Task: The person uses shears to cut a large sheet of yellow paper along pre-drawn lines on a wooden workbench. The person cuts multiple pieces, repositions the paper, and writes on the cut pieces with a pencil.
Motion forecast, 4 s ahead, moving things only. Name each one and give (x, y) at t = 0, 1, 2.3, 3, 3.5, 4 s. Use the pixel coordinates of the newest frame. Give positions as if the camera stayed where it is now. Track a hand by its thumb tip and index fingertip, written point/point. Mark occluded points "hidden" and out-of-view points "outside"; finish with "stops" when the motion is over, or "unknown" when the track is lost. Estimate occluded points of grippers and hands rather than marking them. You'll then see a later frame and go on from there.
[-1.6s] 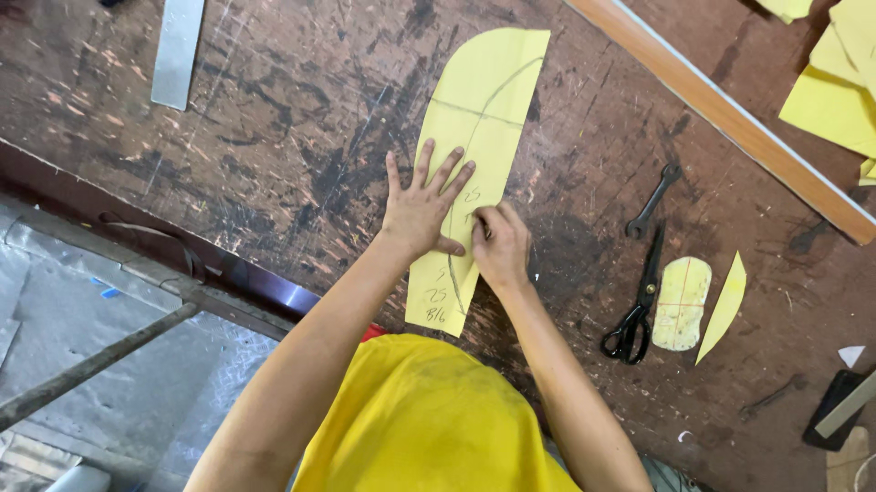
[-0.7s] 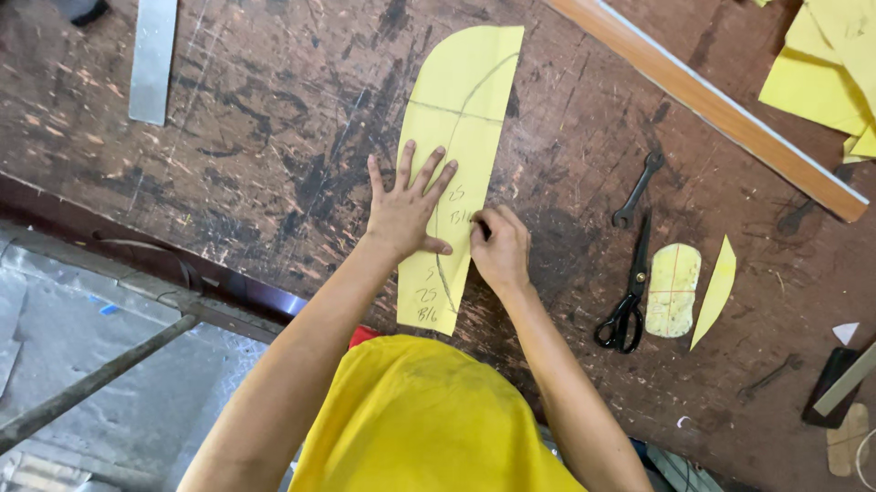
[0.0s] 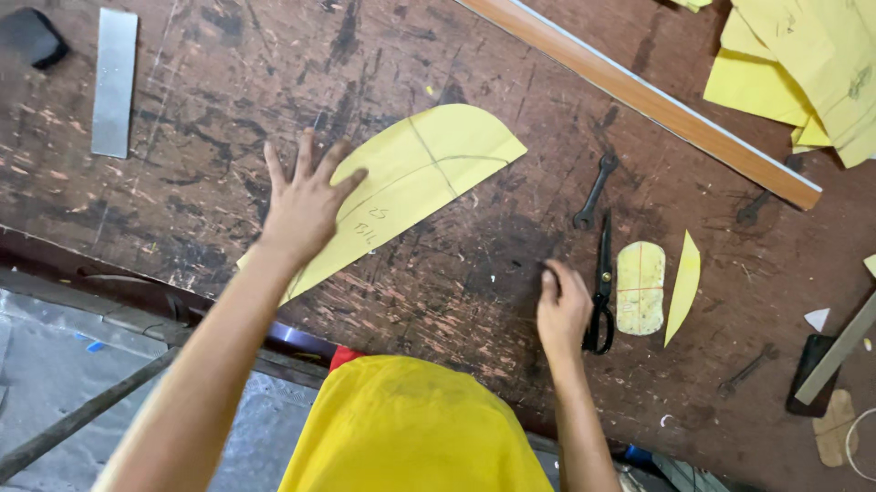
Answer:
black shears: (602, 283) (611, 310) (560, 329) (572, 311) (576, 297) (574, 287)
long curved yellow paper pattern: (383, 194) (393, 233) (403, 258) stops
left hand: (331, 202)/(371, 170) (482, 280)/(492, 254) (495, 291)/(499, 263) (497, 295)/(499, 265) (500, 299)/(502, 269) (465, 273)/(443, 258)
right hand: (548, 276)/(551, 264) (608, 357)/(598, 348) (587, 379)/(573, 360) (615, 358)/(600, 334) (629, 339)/(610, 320) (628, 325)/(609, 309)

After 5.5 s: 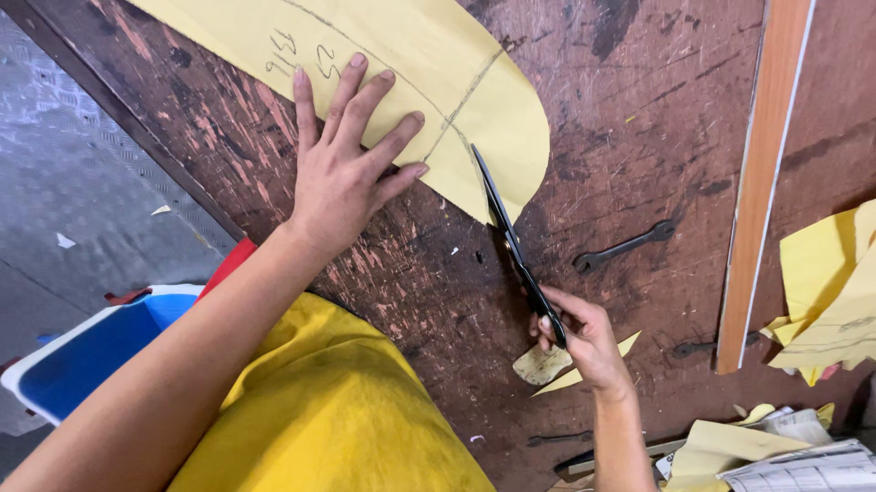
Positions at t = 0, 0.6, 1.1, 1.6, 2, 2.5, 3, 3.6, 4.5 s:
black shears: (515, 246) (526, 242) (533, 237) (535, 233) (531, 229) (535, 217) (526, 199) (528, 210) (512, 201)
long curved yellow paper pattern: (349, 48) (330, 35) (322, 7) (332, 2) (337, 29) (316, 27) (315, 36) (292, 77) (277, 89)
left hand: (425, 171)/(413, 127) (422, 173)/(408, 115) (425, 174)/(410, 117) (425, 174)/(407, 116) (431, 186)/(404, 127) (438, 191)/(401, 117) (438, 193)/(400, 122) (395, 174)/(319, 93) (397, 187)/(333, 103)
right hand: (539, 323)/(531, 290) (562, 313)/(551, 279) (576, 308)/(562, 272) (587, 298)/(571, 262) (571, 297)/(560, 262) (572, 287)/(561, 255) (566, 268)/(554, 237) (574, 276)/(561, 246) (556, 267)/(544, 235)

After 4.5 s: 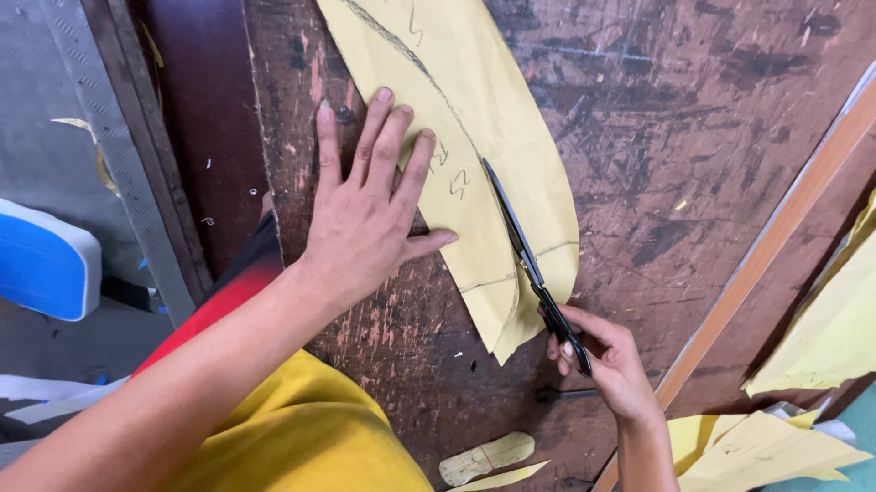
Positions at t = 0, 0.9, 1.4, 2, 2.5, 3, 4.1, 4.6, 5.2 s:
black shears: (531, 269) (534, 238) (529, 229) (533, 209) (533, 190) (537, 183) (539, 156) (539, 157) (547, 143)
long curved yellow paper pattern: (472, 164) (465, 159) (460, 161) (433, 132) (422, 121) (406, 115) (400, 107) (402, 109) (407, 103)
left hand: (456, 241)/(421, 132) (457, 238)/(426, 135) (455, 239)/(426, 134) (432, 187)/(383, 66) (428, 184)/(383, 66) (429, 186)/(376, 68) (430, 196)/(387, 80) (430, 203)/(391, 88) (430, 204)/(396, 91)
right hand: (562, 346)/(551, 310) (569, 312)/(556, 274) (563, 306)/(552, 271) (570, 286)/(558, 251) (571, 265)/(560, 228) (579, 251)/(566, 215) (601, 216)/(584, 184) (599, 209)/(582, 178) (615, 186)/(592, 154)

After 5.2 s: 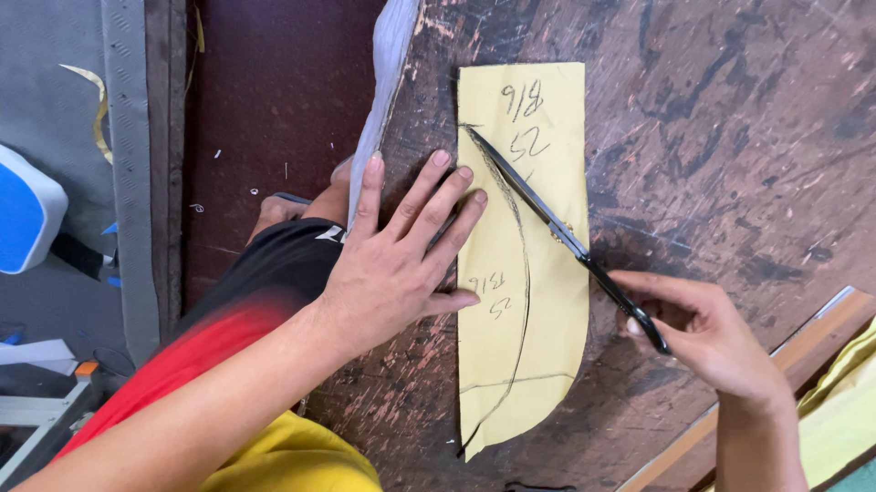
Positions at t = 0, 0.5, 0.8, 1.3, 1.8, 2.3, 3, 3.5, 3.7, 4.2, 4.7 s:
black shears: (571, 242) (573, 227) (584, 215) (644, 314) (576, 367) (648, 436) stops
long curved yellow paper pattern: (523, 260) (526, 259) (535, 257) (534, 315) (534, 315) (664, 344) (805, 347) (831, 369) (848, 400) outside outside
left hand: (474, 302)/(476, 195) (470, 306)/(477, 198) (468, 303)/(478, 195) (464, 305)/(470, 211) (432, 306)/(461, 257) (516, 229)/(607, 247) (694, 196)/(814, 187) (658, 188)/(791, 182) (671, 199)/(755, 189) (710, 205)/(702, 199) (704, 309)/(688, 289)
right hand: (634, 315)/(615, 273) (653, 304)/(625, 258) (664, 291)/(643, 243) (619, 394)/(610, 353) (514, 376)/(544, 369) (507, 358)/(535, 365) (517, 316)/(520, 322) (589, 276)/(581, 298) (615, 277)/(607, 280) (665, 314)/(666, 303) (700, 374)/(703, 362)

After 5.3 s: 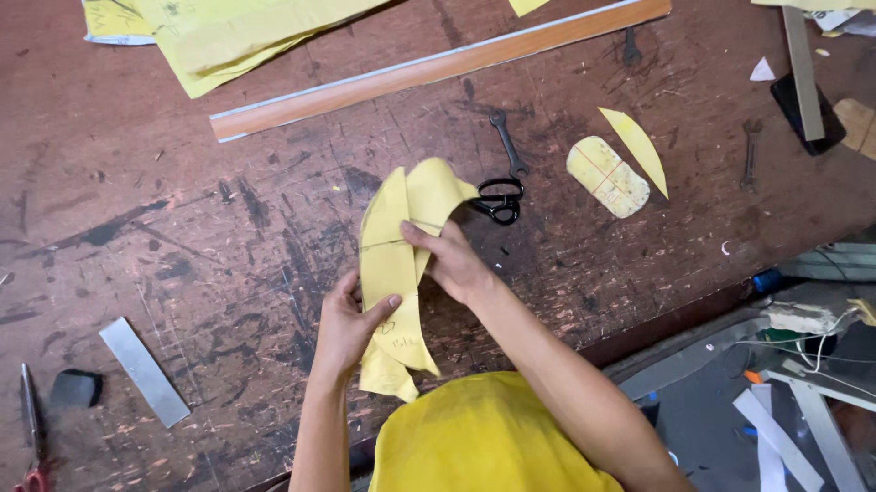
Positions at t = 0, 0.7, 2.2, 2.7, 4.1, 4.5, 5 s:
long curved yellow paper pattern: (394, 273) (486, 81) outside stops
large yellow pattern sheet: (260, 25) (260, 25) (257, 4) (277, 261) (262, 243) (279, 247) (291, 232)
left hand: (397, 300)/(383, 268) (386, 238)/(378, 223) (330, 224)/(308, 207) (205, 326)/(222, 294) (178, 335)/(116, 307) (164, 361)/(110, 344) (355, 240)/(314, 212)
right hand: (408, 231)/(394, 219) (537, 28)/(541, 1) (338, 71)/(323, 65) (330, 342)/(321, 327) (383, 274)/(402, 223) (407, 278)/(420, 236) (434, 276)/(440, 247)

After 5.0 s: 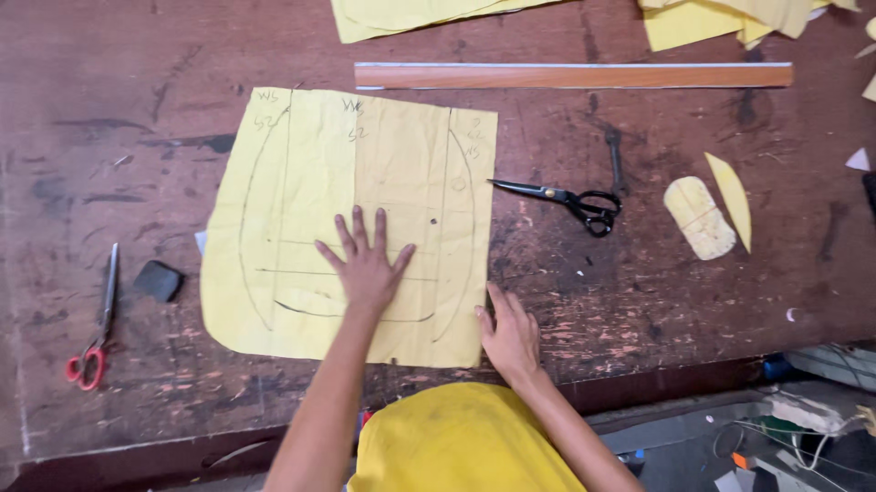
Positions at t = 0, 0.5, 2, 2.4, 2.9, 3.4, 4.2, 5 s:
black shears: (561, 197) (561, 197) (545, 188) (546, 193) (545, 206) (535, 218) (574, 407) (552, 399)
large yellow pattern sheet: (356, 230) (352, 243) (360, 258) (371, 264) (364, 257) stops
left hand: (412, 251)/(380, 212) (383, 304)/(380, 245) (464, 313)/(443, 273) (453, 312)/(432, 275) (458, 295)/(436, 263) stops
right hand: (480, 310)/(493, 282) (559, 247)/(570, 209) (566, 223)/(570, 204) (575, 235)/(576, 209) (573, 252)/(584, 236) (563, 262)/(559, 259) (614, 480)/(606, 460) (598, 464)/(587, 446)

